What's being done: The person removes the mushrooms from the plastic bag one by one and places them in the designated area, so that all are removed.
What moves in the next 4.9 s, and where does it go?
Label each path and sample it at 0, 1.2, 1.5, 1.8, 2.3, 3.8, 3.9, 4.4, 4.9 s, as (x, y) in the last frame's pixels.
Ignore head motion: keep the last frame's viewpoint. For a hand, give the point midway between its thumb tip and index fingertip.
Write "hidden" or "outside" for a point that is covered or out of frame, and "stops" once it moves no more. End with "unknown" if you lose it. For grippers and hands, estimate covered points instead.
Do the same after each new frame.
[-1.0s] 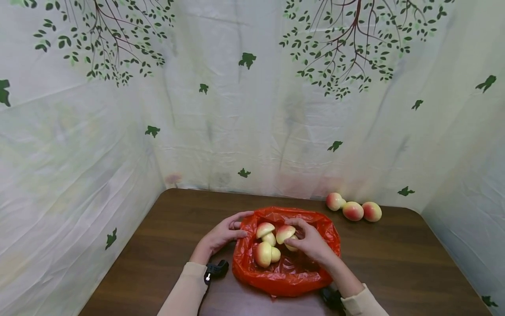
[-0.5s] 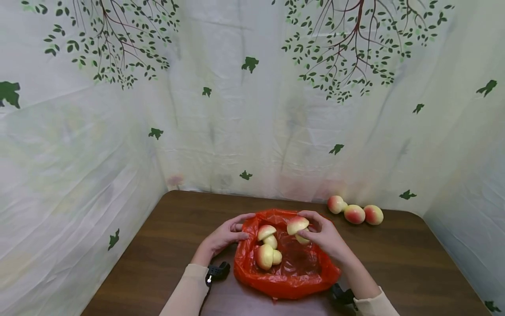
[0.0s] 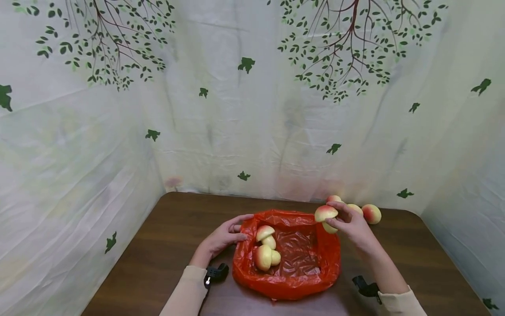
red and yellow toy mushroom: (327, 217) (343, 225) (343, 225) (343, 225) stops
right hand: (318, 210) (334, 216) (334, 217) (334, 218) (333, 216) (330, 205) (327, 204) (293, 217) (266, 236)

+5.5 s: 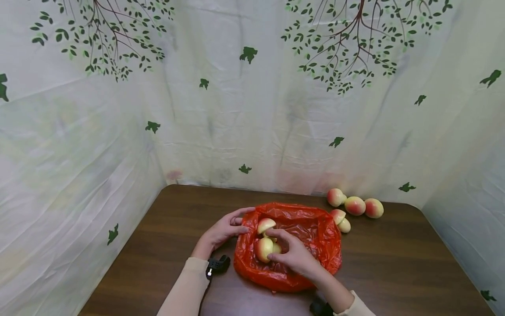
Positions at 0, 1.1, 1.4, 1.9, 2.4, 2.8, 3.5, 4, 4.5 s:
red and yellow toy mushroom: (267, 249) (270, 248) (281, 235) (325, 214) (355, 205) (365, 211) (361, 220) stops
right hand: (259, 242) (260, 242) (275, 230) (318, 210) (351, 201) (358, 206) (354, 215) (354, 214) (332, 195)

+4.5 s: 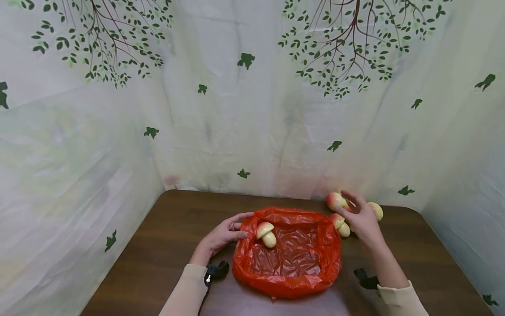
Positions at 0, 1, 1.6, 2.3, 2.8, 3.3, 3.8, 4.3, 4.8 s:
red and yellow toy mushroom: (267, 233) (267, 233) (266, 234) (266, 235) (267, 236) (288, 222) (316, 219) (337, 217) (365, 214)
right hand: (331, 199) (261, 215) (257, 222) (257, 229) (259, 229) (280, 217) (308, 212) (330, 211) (358, 208)

